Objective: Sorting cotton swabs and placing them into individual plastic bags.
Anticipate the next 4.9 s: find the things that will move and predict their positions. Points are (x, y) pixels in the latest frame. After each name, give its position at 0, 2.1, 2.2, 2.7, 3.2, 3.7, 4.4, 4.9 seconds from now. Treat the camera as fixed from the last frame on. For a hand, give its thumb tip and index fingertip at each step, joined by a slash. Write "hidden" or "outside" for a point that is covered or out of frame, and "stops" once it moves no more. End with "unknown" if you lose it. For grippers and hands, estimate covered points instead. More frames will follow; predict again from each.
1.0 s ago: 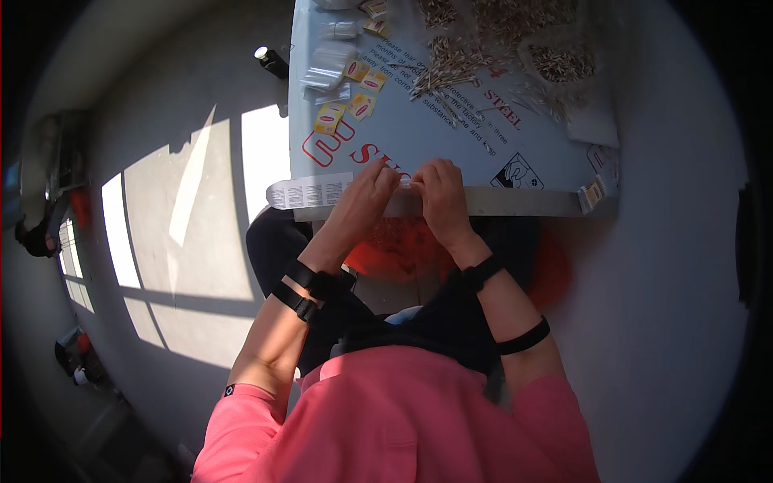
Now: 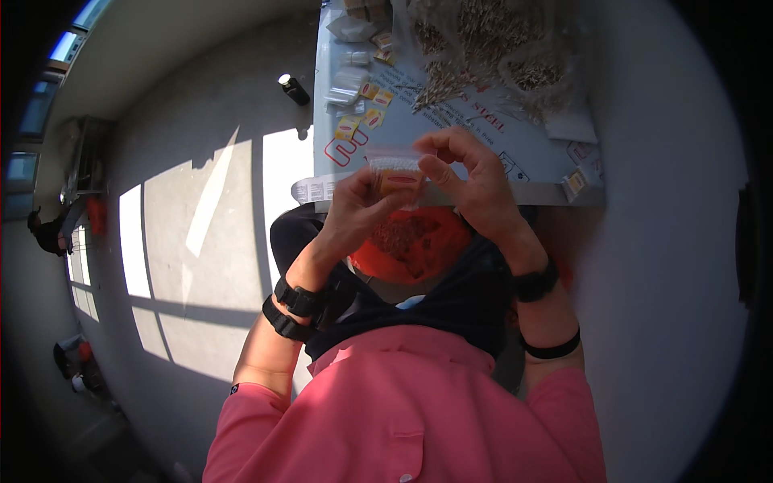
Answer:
small clear bag of cotton swabs with yellow label: (397, 176) (395, 165) (396, 165) (399, 170) (400, 189) (391, 171) (377, 224) (384, 198)
left hand: (405, 196)/(409, 173) (386, 161)/(384, 158) (386, 161)/(384, 158) (393, 175)/(392, 167) (394, 180)/(392, 174) (397, 183)/(394, 158) (400, 244)/(409, 217) (393, 214)/(389, 192)
right hand: (416, 167)/(419, 147) (432, 160)/(433, 153) (430, 160)/(431, 152) (408, 170)/(412, 163) (406, 181)/(410, 178) (412, 161)/(417, 158) (390, 233)/(396, 201) (392, 196)/(397, 191)

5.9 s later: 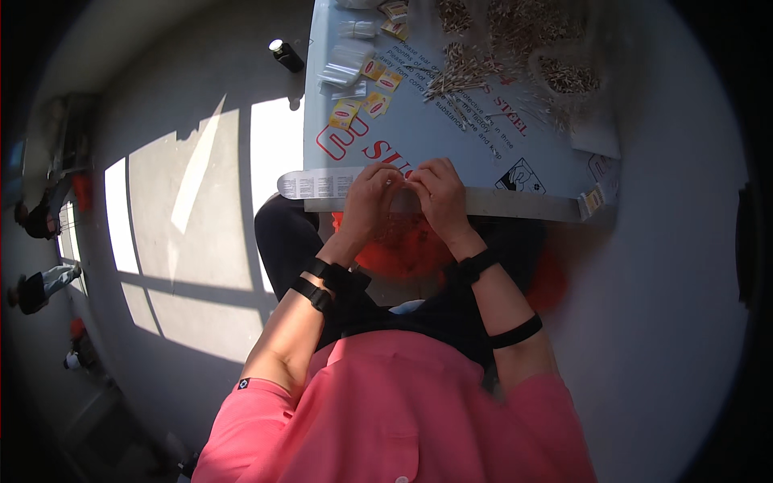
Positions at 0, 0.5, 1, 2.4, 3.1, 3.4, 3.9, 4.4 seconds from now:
small clear bag of cotton swabs with yellow label: (403, 194) (397, 227) (389, 326) (401, 341) (416, 303) (419, 302) (405, 362) (418, 393)
left hand: (399, 184)/(397, 173) (413, 256)/(417, 225) (418, 334)/(432, 300) (372, 330)/(381, 306) (400, 334)/(410, 254) (435, 346)/(437, 279) (386, 367)/(392, 342) (390, 385)/(400, 371)
right hand: (411, 179)/(416, 176) (415, 214)/(419, 209) (415, 345)/(419, 311) (439, 331)/(448, 309) (430, 273)/(432, 256) (438, 271)/(435, 256) (465, 370)/(470, 337) (466, 382)/(480, 378)

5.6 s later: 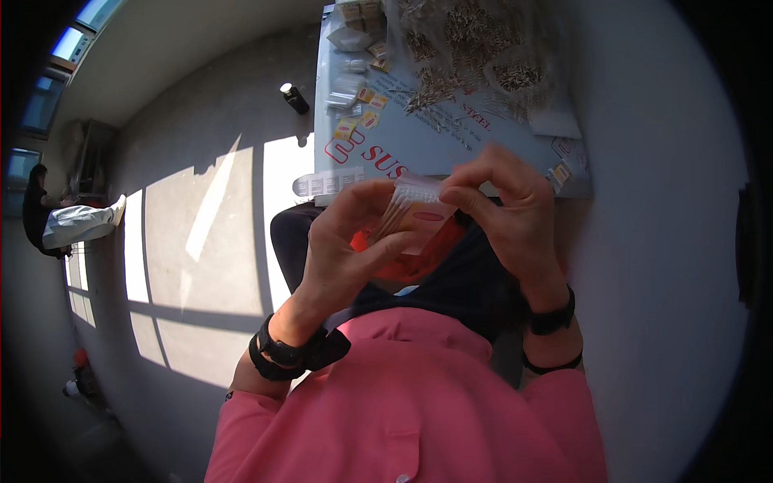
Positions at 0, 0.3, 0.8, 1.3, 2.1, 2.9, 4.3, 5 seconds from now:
small clear bag of cotton swabs with yellow label: (415, 214) (413, 207) (413, 199) (426, 242) (424, 251) (424, 251) (429, 232) (430, 235)
left hand: (412, 234)/(400, 188) (401, 228)/(399, 185) (418, 232)/(371, 155) (439, 249)/(437, 191) (434, 267)/(427, 203) (431, 257)/(434, 209) (422, 267)/(407, 191) (432, 248)/(416, 218)
right hand: (441, 202)/(451, 184) (443, 208)/(452, 157) (457, 208)/(452, 183) (429, 230)/(421, 200) (433, 222)/(416, 195) (442, 218)/(410, 199) (425, 225)/(420, 211) (437, 224)/(423, 209)

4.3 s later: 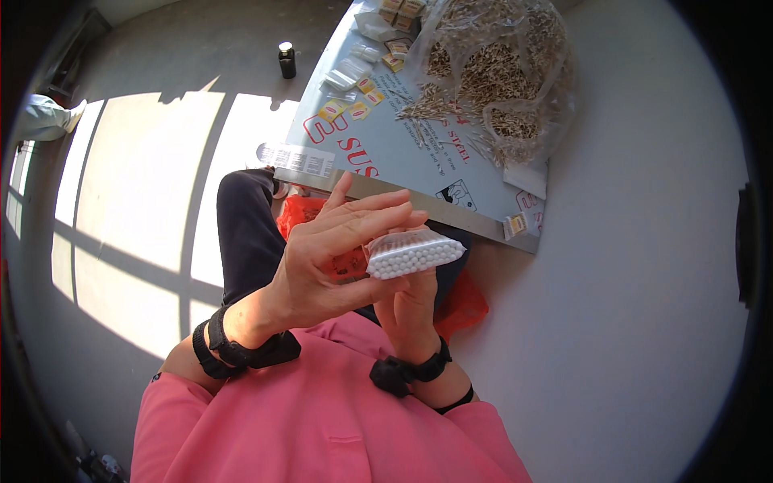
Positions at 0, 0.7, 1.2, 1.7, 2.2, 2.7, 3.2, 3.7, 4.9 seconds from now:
small clear bag of cotton swabs with yellow label: (413, 252) (415, 257) (418, 261) (416, 269) (416, 261) (418, 257) (419, 259) (416, 252) (404, 252)
left hand: (398, 285)/(415, 209) (418, 271)/(422, 241) (420, 275)/(430, 245) (431, 281)/(441, 248) (432, 279)/(446, 229) (429, 284)/(434, 233) (425, 275)/(426, 245) (421, 269)/(418, 234) (419, 275)/(430, 224)
right hand: (407, 243)/(405, 227) (421, 246)/(407, 226) (412, 246)/(403, 229) (415, 261)/(402, 234) (411, 257)/(405, 236) (417, 255)/(410, 238) (420, 256)/(407, 233) (411, 251)/(408, 234) (408, 253)/(398, 231)

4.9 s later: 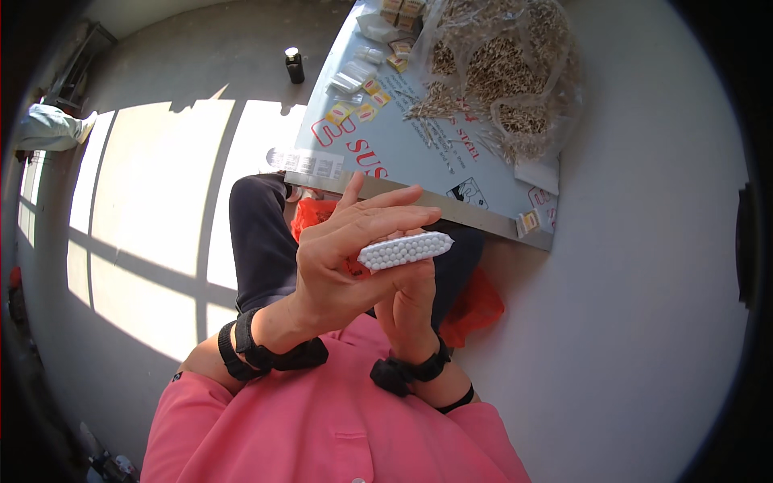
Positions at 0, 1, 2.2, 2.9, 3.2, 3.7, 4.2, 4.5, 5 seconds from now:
small clear bag of cotton swabs with yellow label: (406, 250) (389, 209) (400, 246) (405, 263) (412, 267) (409, 266) (406, 265) stops
left hand: (420, 272)/(427, 221) (404, 245)/(402, 197) (395, 256)/(402, 222) (397, 268)/(406, 239) (409, 277)/(415, 249) (401, 274)/(413, 249) (402, 273)/(409, 243) (404, 275)/(411, 248) (408, 280)/(410, 243)
right hand: (412, 251)/(402, 229) (417, 247)/(405, 213) (404, 251)/(405, 236) (405, 253)/(401, 234) stops

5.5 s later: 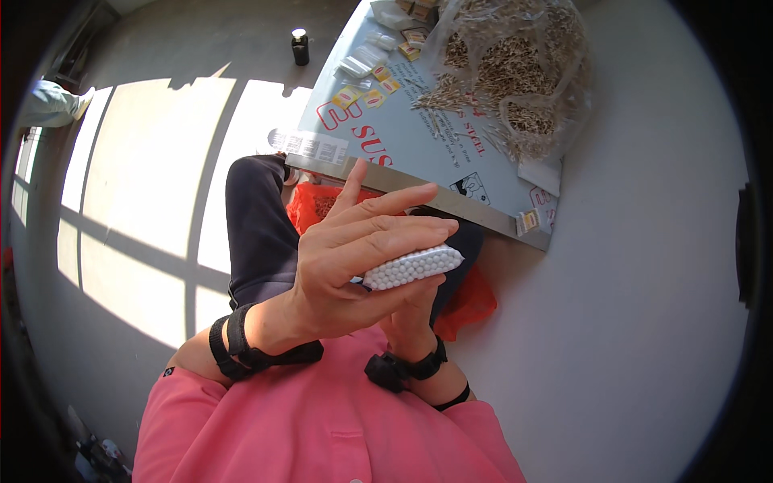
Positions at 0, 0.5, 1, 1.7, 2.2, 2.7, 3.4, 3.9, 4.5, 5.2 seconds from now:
small clear bag of cotton swabs with yellow label: (412, 267) (409, 274) (409, 271) (398, 212) (390, 198) (384, 205) (409, 243) (418, 258) (394, 231) (397, 243)
left hand: (428, 277)/(443, 235) (434, 278)/(448, 243) (433, 285)/(451, 233) (403, 243)/(387, 174) (401, 219)/(379, 152) (388, 202)/(378, 168) (406, 262)/(412, 224) (405, 271)/(416, 242) (413, 267)/(415, 215) (410, 270)/(407, 178)
right hand: (423, 240)/(412, 217) (422, 239)/(409, 213) (414, 248)/(414, 217) (408, 235)/(411, 225) (416, 241)/(412, 200) (415, 243)/(416, 207) (411, 248)/(410, 229) (405, 246)/(402, 231) (407, 242)/(406, 225) (400, 236)/(397, 216)

